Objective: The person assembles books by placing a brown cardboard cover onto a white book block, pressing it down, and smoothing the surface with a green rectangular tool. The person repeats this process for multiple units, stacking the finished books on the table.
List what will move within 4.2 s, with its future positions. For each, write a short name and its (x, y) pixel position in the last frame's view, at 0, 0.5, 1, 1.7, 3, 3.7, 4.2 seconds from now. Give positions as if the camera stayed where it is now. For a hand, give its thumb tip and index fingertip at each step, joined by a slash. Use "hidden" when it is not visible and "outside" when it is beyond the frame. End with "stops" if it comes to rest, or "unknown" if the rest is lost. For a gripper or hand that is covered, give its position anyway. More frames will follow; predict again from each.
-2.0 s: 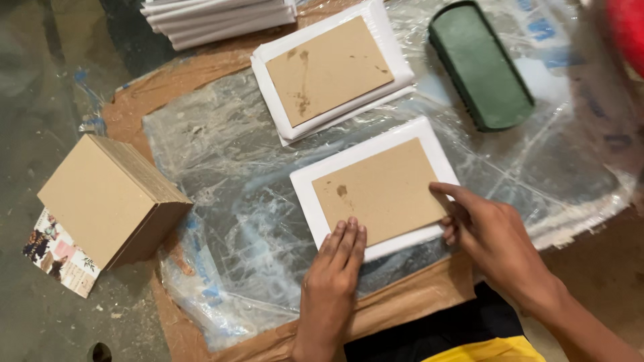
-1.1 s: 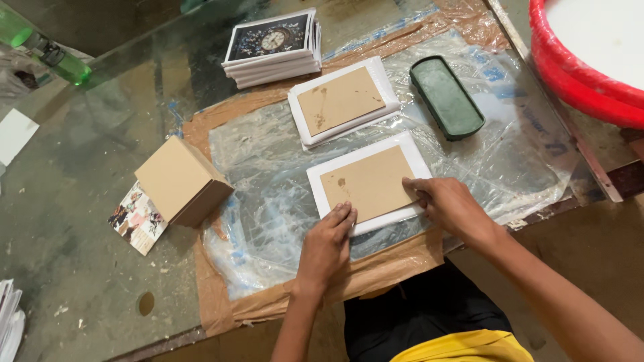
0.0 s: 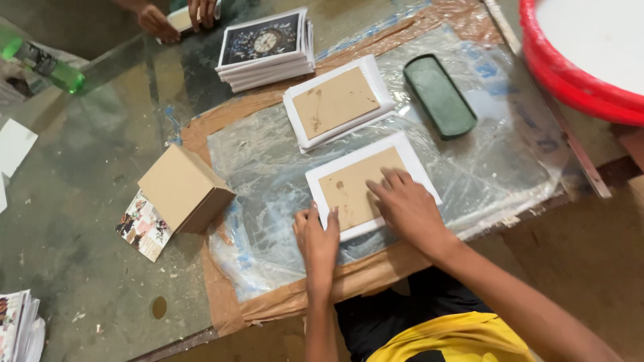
left hand: (334, 212)/(318, 202) (329, 213)/(313, 200) (327, 226)/(315, 206) (328, 222)/(314, 206) (325, 190)/(301, 178) (317, 189)/(304, 192) (341, 204)/(319, 178)

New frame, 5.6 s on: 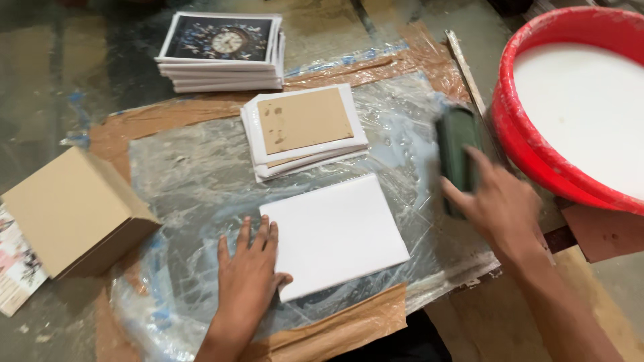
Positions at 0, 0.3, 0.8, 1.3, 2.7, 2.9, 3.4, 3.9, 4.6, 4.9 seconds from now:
green rectangular brush: (459, 159) (494, 196) (417, 119) (411, 162) (144, 309) (194, 228) (331, 189) (418, 151) (472, 171) (432, 164)
left hand: (288, 280)/(274, 219) (291, 282)/(278, 223) (293, 281)/(280, 222) (291, 285)/(279, 233) outside outside (343, 357)/(355, 345) (334, 349)/(347, 334) (296, 305)/(298, 273) (296, 294)/(281, 266)
right hand: (442, 188)/(468, 152) (467, 212)/(507, 186) (413, 141)/(422, 110) (424, 202)/(424, 157) (161, 327)/(163, 282) (228, 260)/(212, 227) (362, 223)/(344, 190) (418, 174)/(424, 144) (461, 198)/(476, 162) (416, 181)/(442, 154)

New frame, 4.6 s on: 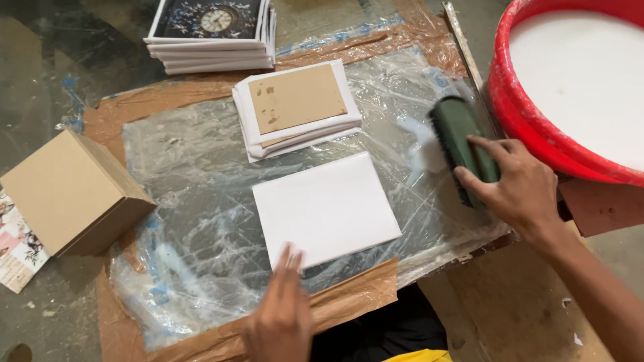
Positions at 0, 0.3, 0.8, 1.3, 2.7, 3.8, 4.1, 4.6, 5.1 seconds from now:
green rectangular brush: (465, 149) (426, 145) (421, 165) (388, 190) (449, 150) stops
brown cardboard panel: hidden hidden hidden hidden (41, 183) (333, 228) (334, 217) stops
left hand: (295, 283)/(297, 252) (295, 274)/(281, 248) (283, 270)/(280, 250) (281, 265)/(276, 252) (92, 194)/(53, 218) (304, 261)/(280, 235) (288, 251)/(267, 230) (289, 252)/(267, 231) (283, 225)/(256, 203)
right hand: (455, 177)/(470, 141) (411, 163)/(437, 136) (404, 202)/(421, 161) (372, 215)/(383, 177) (409, 257)/(406, 235) (376, 241)/(376, 221) (337, 250)/(331, 221) stops

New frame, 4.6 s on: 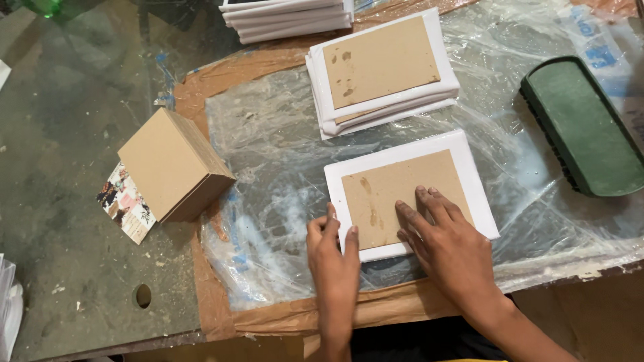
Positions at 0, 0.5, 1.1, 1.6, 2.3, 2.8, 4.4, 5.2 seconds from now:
green rectangular brush: (584, 126) (584, 126) (584, 126) (584, 126) (584, 126) (584, 126) (478, 114) (558, 134)
brown cardboard panel: (406, 199) (406, 199) (406, 199) (402, 196) (375, 60) (366, 67) stops
white paper sheet: (410, 196) (410, 196) (406, 199) (408, 193) (379, 61) (369, 70) stops
brown cardboard panel: hidden hidden hidden hidden hidden hidden (143, 182) (103, 139)
left hand: (353, 229)/(333, 205) (349, 201)/(324, 176) (339, 184)/(326, 180) (369, 221)/(342, 176) (338, 80)/(323, 38) (344, 206)/(330, 151) (215, 228)/(191, 210) (127, 165)/(127, 176)
right hand: (404, 232)/(401, 203) (404, 231)/(401, 204) (401, 229)/(403, 203) (403, 224)/(410, 192) (547, 259)/(543, 240) (549, 162)/(572, 112) (453, 171)/(473, 131) (459, 262)/(452, 229)

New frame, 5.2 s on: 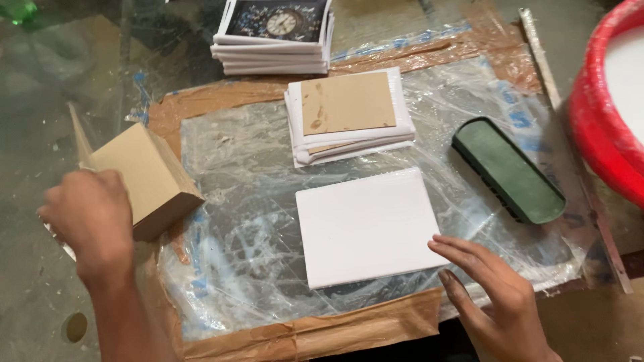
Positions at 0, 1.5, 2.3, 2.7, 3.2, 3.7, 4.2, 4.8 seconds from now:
brown cardboard panel: (84, 151) (372, 223) (374, 222) (374, 222) (374, 222) (374, 222) (373, 218) (335, 115)
white paper sheet: (370, 228) (370, 228) (370, 228) (370, 228) (370, 228) (370, 222) (373, 216) (337, 120)
left hand: (104, 179)/(101, 193) (337, 283)/(355, 246) (324, 245)/(305, 225) (316, 254)/(303, 224) (324, 217)/(297, 190) (322, 216)/(301, 208) (316, 210)/(309, 210) (296, 162)/(275, 122)
right hand: (442, 275)/(434, 243) (430, 262)/(420, 228) (385, 246)/(386, 223) (376, 252)/(374, 226) (378, 249)/(373, 223) (377, 245)/(374, 222) (379, 241)/(373, 219) (498, 250)/(495, 227)

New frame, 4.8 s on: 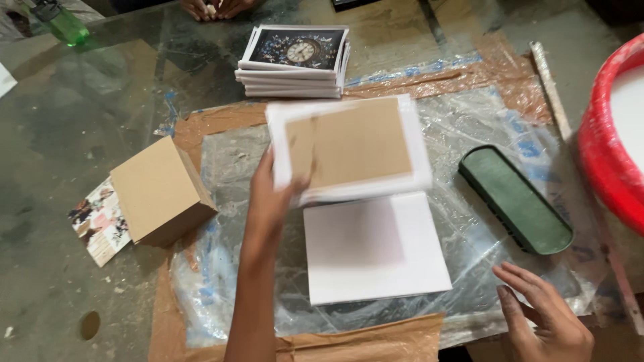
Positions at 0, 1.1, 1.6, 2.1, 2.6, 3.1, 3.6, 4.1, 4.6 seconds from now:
green rectangular brush: (516, 199) (457, 176) (371, 205) (467, 225) (258, 252) (494, 205) stops
brown cardboard panel: (348, 144) (358, 131) stops
white paper sheet: (349, 147) (358, 133) stops
brown cardboard panel: hidden (152, 179) (152, 179) (152, 179) (152, 179) (131, 181) (357, 252) (366, 250) (368, 245)
left hand: (307, 184)/(291, 144) (319, 286)/(317, 227) (319, 283)/(313, 228) (394, 315)/(394, 272) (453, 337)/(455, 299) (191, 184)/(161, 192) (313, 284)/(331, 253) (336, 300)/(353, 266) (329, 301)/(353, 264)
right hand: (497, 289)/(495, 266) (444, 206)/(475, 170) (364, 253)/(375, 202) (445, 241)/(474, 201) (257, 281)/(270, 225) (453, 260)/(464, 235) (422, 281)/(424, 245) (424, 291)/(420, 254) (416, 283)/(412, 251)

